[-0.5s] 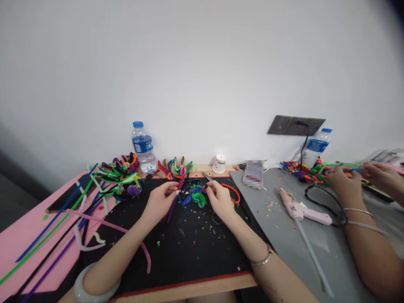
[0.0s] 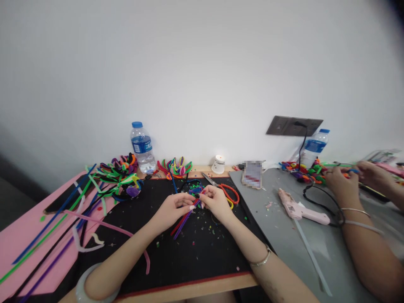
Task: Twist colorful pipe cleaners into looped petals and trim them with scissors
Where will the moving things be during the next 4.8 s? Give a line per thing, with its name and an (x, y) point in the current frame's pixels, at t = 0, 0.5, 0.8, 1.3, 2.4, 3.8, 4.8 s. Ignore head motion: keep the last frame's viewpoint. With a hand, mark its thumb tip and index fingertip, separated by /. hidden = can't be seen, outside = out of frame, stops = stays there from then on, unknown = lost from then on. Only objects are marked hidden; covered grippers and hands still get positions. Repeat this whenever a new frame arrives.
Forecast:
red and purple pipe cleaner bundle: (186, 216) (182, 222) (185, 225) (186, 229) (178, 230) hidden (175, 229)
left hand: (195, 207)/(196, 201) (197, 207)/(193, 211) (198, 208)/(194, 215) (199, 212)/(195, 221) (198, 206)/(200, 214) (195, 204)/(190, 219) (195, 205)/(197, 216)
right hand: (199, 195)/(203, 197) (196, 200)/(203, 201) (196, 199)/(200, 200) (197, 199)/(201, 202) (198, 198)/(202, 206) stops

